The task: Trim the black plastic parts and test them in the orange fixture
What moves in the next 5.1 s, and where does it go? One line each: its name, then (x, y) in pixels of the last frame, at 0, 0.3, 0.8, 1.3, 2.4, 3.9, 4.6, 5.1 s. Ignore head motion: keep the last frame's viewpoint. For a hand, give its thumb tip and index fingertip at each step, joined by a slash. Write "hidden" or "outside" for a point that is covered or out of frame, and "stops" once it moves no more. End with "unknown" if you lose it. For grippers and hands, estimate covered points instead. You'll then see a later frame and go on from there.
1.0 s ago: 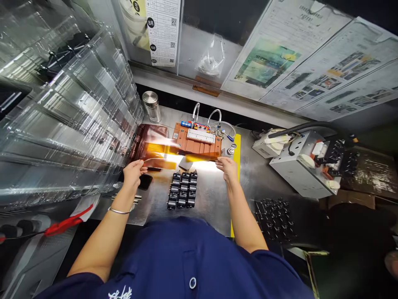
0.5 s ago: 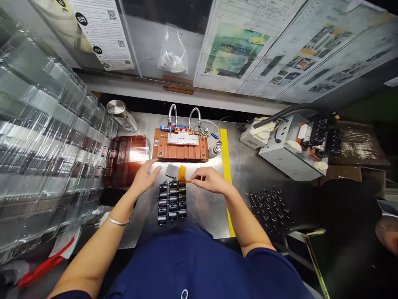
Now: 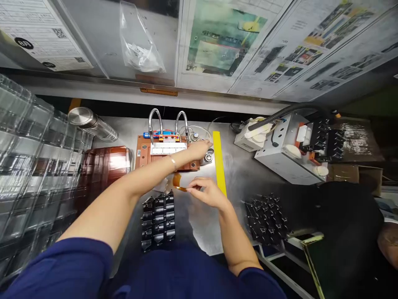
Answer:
black ribbed plastic part: (170, 217) (170, 217) (170, 217) (170, 217) (170, 212) (169, 153) (132, 215) hidden
amber film strip: (178, 182) (188, 193) (169, 157) (167, 151) (166, 151) hidden hidden hidden
left hand: (202, 149)/(210, 147) (205, 150)/(210, 145) (153, 154)/(152, 158) (152, 151)/(148, 153) (144, 162)/(142, 164) (157, 158)/(149, 152) (88, 253)/(96, 244) unknown
right hand: (189, 189)/(188, 191) (198, 188)/(196, 190) (186, 158)/(188, 158) (185, 152)/(187, 155) (163, 225)/(171, 207) (183, 157)/(187, 147) (135, 263)/(130, 234) (189, 155)/(188, 148)

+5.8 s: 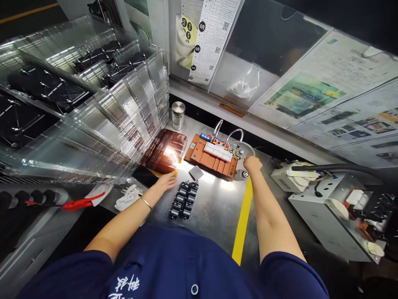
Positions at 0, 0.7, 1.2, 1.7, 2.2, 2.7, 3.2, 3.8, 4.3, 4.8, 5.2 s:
amber film strip: (167, 176) (186, 172) (190, 196) (213, 176) (246, 187) (219, 157) (220, 154) stops
amber film strip: hidden (185, 197) (185, 206) (181, 191) (171, 153) hidden hidden hidden hidden hidden hidden
left hand: (177, 172)/(175, 175) (178, 183)/(178, 175) (185, 190)/(192, 189) (176, 177)/(173, 173) (163, 143)/(161, 136) (212, 150)/(208, 156) (206, 148)/(204, 149) stops
right hand: (244, 158)/(248, 161) (192, 172)/(194, 172) (189, 188)/(186, 188) (226, 178)/(225, 178) (246, 190)/(242, 189) (230, 162)/(231, 163) stops

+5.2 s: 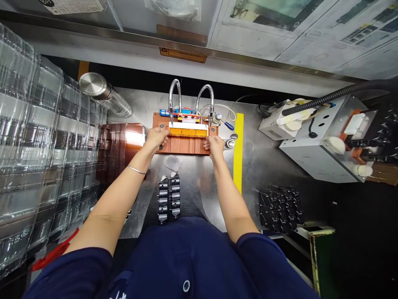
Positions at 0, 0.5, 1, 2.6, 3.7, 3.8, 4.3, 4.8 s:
black ribbed plastic part: (175, 195) (175, 195) (176, 193) (188, 137) hidden hidden hidden hidden
left hand: (169, 132)/(167, 133) (170, 132)/(166, 133) (163, 139)/(164, 142) (175, 146)/(166, 139) unknown
right hand: (207, 137)/(208, 139) (206, 137)/(208, 140) (168, 209)/(176, 188) unknown

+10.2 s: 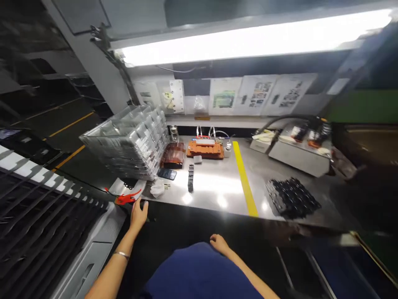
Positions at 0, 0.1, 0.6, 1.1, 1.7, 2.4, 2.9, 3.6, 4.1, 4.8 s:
clear plastic compartment tray: (126, 126) (126, 126) (128, 126) (130, 126) (128, 128) (128, 128) (125, 126) (124, 127) (127, 127) (103, 115)
left hand: (145, 201)/(139, 197) (141, 177)/(134, 174) (136, 145)/(123, 146) (139, 150)/(130, 147) (140, 151)/(132, 148) (144, 153)/(134, 149) (144, 154)/(133, 150) (145, 153)/(138, 152) (144, 154)/(136, 149) (103, 145)/(89, 139)
right hand: (211, 241)/(207, 240) (209, 227)/(206, 226) (188, 184)/(186, 185) (126, 144)/(125, 138) (161, 164)/(163, 163) (164, 177)/(167, 168) (126, 137)/(126, 132) (121, 137)/(121, 134) unknown

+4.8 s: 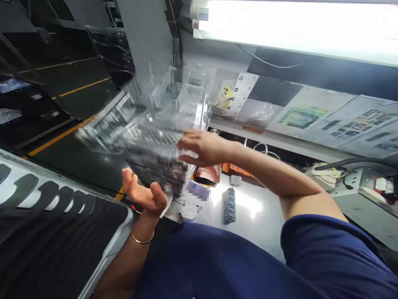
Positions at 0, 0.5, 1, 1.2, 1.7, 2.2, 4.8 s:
amber film strip: hidden hidden (211, 181) (210, 182) (234, 189) (271, 219) hidden
clear plastic compartment tray: (152, 116) (171, 122) (180, 124) (180, 124) (180, 124) hidden hidden
left hand: (157, 182)/(139, 171) (177, 155)/(172, 148) (215, 186)/(213, 189) (209, 185)/(206, 185) (224, 188)/(221, 188) (269, 232)/(267, 236) outside
right hand: (177, 158)/(181, 149) (209, 167)/(209, 158) (217, 185)/(214, 181) (217, 183)/(215, 184) (233, 206)/(230, 207) (271, 228)/(267, 226) unknown

